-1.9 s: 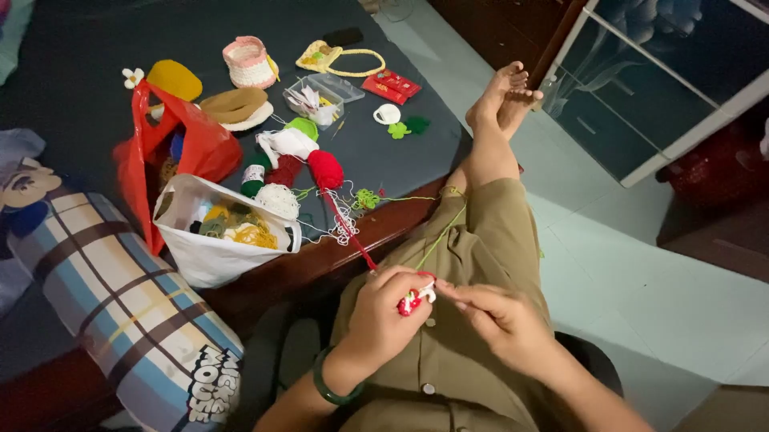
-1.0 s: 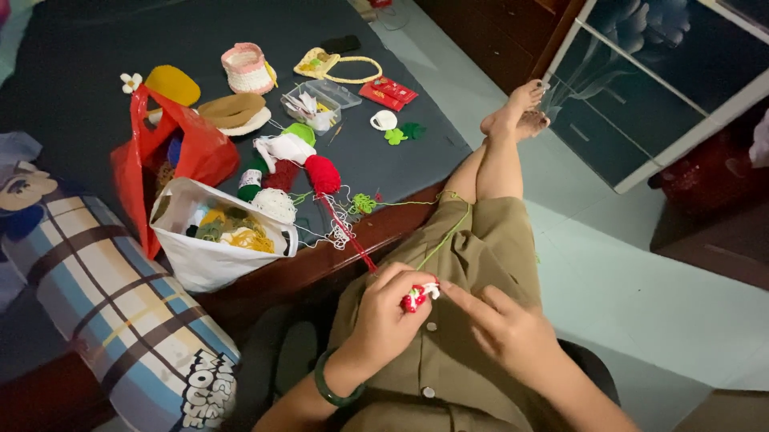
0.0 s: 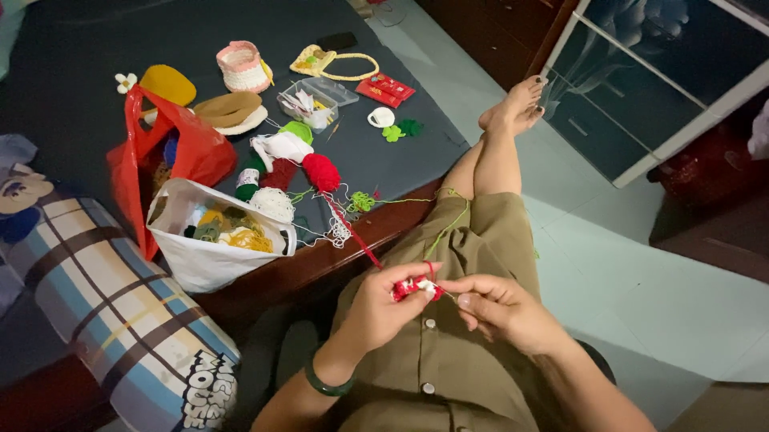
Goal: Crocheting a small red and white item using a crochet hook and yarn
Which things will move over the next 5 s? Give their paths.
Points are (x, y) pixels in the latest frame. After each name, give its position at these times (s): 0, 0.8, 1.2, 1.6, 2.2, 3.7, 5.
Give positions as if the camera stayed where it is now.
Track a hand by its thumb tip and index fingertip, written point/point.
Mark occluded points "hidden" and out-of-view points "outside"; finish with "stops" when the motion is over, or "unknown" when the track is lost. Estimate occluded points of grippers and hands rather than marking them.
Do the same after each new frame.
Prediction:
left hand: (430, 291)/(440, 269) (422, 299)/(439, 264) (417, 301)/(443, 280) (438, 304)/(430, 298) (427, 295)/(425, 305) (432, 289)/(435, 303) (418, 287)/(432, 254)
right hand: (462, 299)/(438, 288) (460, 306)/(470, 269) (465, 317)/(468, 285) (464, 303)/(440, 288) (469, 310)/(441, 298) (468, 302)/(439, 280) (454, 302)/(469, 270)

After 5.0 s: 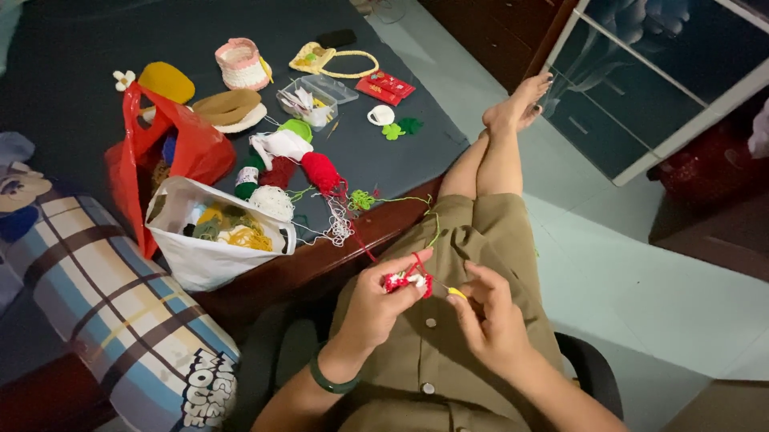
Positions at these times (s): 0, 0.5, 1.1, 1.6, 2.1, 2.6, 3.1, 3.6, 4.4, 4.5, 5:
red and white crochet piece: (408, 282) (405, 285) (423, 291) (416, 292) (412, 290) (412, 288) (430, 287) (414, 290) (423, 292) (418, 288) (413, 280)
yellow-handled crochet hook: (455, 292) (452, 308) (463, 299) hidden hidden hidden hidden hidden hidden hidden (452, 289)
left hand: (418, 286)/(432, 253) (416, 287)/(439, 275) (427, 291)/(436, 300) (424, 293)/(424, 298) (423, 291)/(422, 295) (420, 290)/(420, 292) (421, 289)/(425, 282) (420, 287)/(435, 273) (414, 283)/(426, 256) (430, 289)/(431, 258) (428, 283)/(427, 270)
right hand: (455, 301)/(469, 268) (459, 313)/(454, 280) (466, 301)/(445, 285) (472, 310)/(444, 294) (470, 310)/(438, 292) (467, 306)/(435, 287) (461, 306)/(449, 292) (477, 320)/(444, 289) (452, 292)/(440, 287) (450, 290)/(439, 285) (454, 301)/(456, 269)

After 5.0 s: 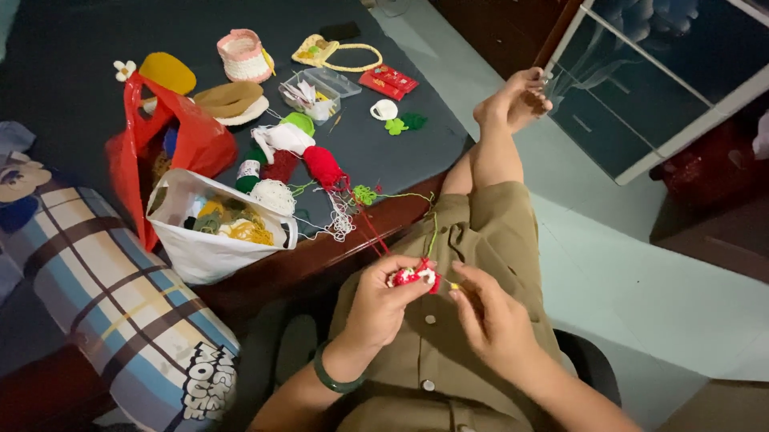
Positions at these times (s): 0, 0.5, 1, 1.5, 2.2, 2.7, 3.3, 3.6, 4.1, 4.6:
red and white crochet piece: (416, 277) (412, 280) (413, 283) (425, 287) (430, 304) (430, 296) (430, 290) stops
yellow-handled crochet hook: (455, 287) (461, 296) (467, 303) (463, 296) hidden hidden hidden hidden hidden hidden
left hand: (431, 281)/(430, 267) (425, 287)/(433, 274) (424, 292)/(436, 279) (445, 293)/(438, 293) (436, 290)/(417, 309) (434, 282)/(423, 298) (429, 278)/(422, 294) (428, 277)/(425, 292) (430, 284)/(437, 274) (430, 275)/(430, 266)
right hand: (457, 299)/(460, 267) (465, 309)/(475, 272) (468, 315)/(472, 277) (466, 296)/(442, 282) (487, 315)/(450, 305) (486, 320)/(447, 299) (474, 310)/(445, 295) (471, 307)/(444, 291) (473, 301)/(456, 287) (465, 307)/(448, 298)

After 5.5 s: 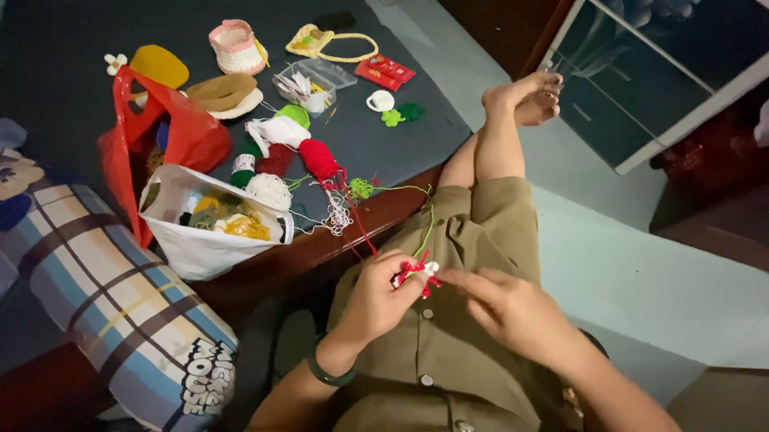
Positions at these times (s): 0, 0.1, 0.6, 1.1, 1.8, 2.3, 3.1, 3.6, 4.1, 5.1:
red and white crochet piece: (418, 275) (420, 276) (422, 282) (425, 285) (431, 289) (435, 112) outside (394, 108) (405, 134) (578, 3)
yellow-handled crochet hook: hidden hidden (462, 290) (464, 289) (470, 294) (472, 129) (504, 34) (442, 132) (454, 157) (607, 49)
bright red yarn ball: (317, 158) (317, 158) (317, 158) (317, 158) (317, 158) (317, 158) (288, 162) stops
left hand: (425, 273)/(417, 288) (424, 274)/(420, 288) (425, 285)/(419, 286) (436, 301)/(426, 290) (416, 313)/(415, 299) (371, 189)/(375, 193) (226, 190)/(224, 185) (406, 156)/(398, 132) (402, 154)/(402, 152) (253, 155)/(259, 167)
right hand: (471, 300)/(443, 278) (469, 295)/(441, 279) (468, 291)/(435, 275) (468, 287)/(441, 273) (476, 291)/(449, 278) (483, 126)/(467, 97) (508, 31)/outside (439, 119)/(415, 104) (457, 153)/(428, 127) (612, 42)/(591, 6)

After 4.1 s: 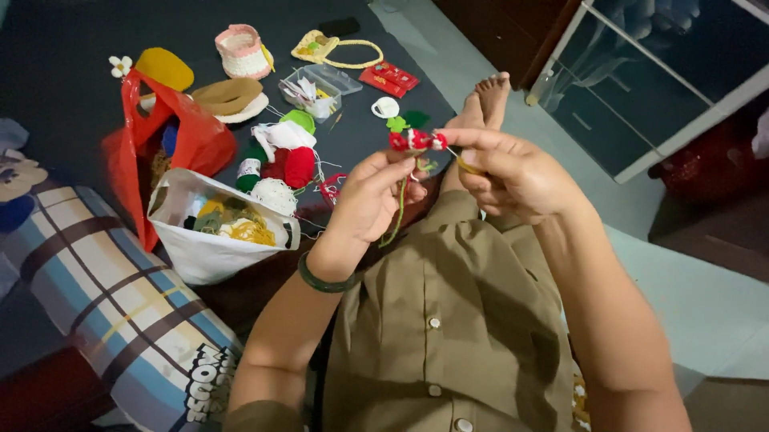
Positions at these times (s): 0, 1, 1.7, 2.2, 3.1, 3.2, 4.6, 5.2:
red and white crochet piece: (417, 140) (589, 17) (416, 258) (432, 265) (435, 275) (437, 274) (435, 263) (425, 269)
yellow-handled crochet hook: (465, 164) (617, 62) (459, 265) (477, 265) hidden hidden (474, 265) (470, 276)
left hand: (412, 160)/(412, 158) (261, 159)/(266, 171) (416, 239)/(431, 236) (429, 267)/(426, 243) (445, 280)/(457, 252) (448, 274)/(460, 246) (445, 269)/(432, 202) (425, 270)/(442, 218)
right hand: (469, 160)/(440, 135) (622, 56)/(601, 21) (463, 265)/(430, 260) (479, 264)/(453, 261) (491, 277)/(448, 271) (490, 272)/(458, 266) (474, 274)/(493, 239) (473, 279)/(486, 253)

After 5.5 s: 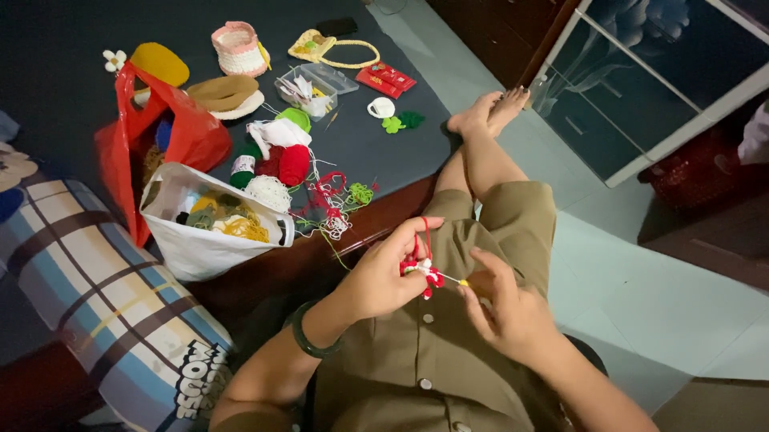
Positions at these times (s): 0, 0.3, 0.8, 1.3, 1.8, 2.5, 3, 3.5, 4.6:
red and white crochet piece: (422, 274) (420, 272) (421, 270) (419, 266) (429, 265) (437, 273) (434, 278) (437, 276) (438, 273)
left hand: (423, 274)/(441, 226) (419, 272)/(441, 227) (439, 280)/(449, 228) (422, 281)/(446, 229) (445, 282)/(454, 233) (435, 274)/(448, 228) (421, 261)/(441, 227) (423, 261)/(439, 227) (426, 253)/(442, 228)
right hand: (465, 292)/(476, 255) (472, 287)/(480, 262) (471, 288)/(464, 255) (470, 293)/(485, 254) (476, 282)/(458, 258) (464, 279)/(443, 258) (483, 295)/(454, 272) (480, 300)/(447, 273) (475, 283)/(450, 274)

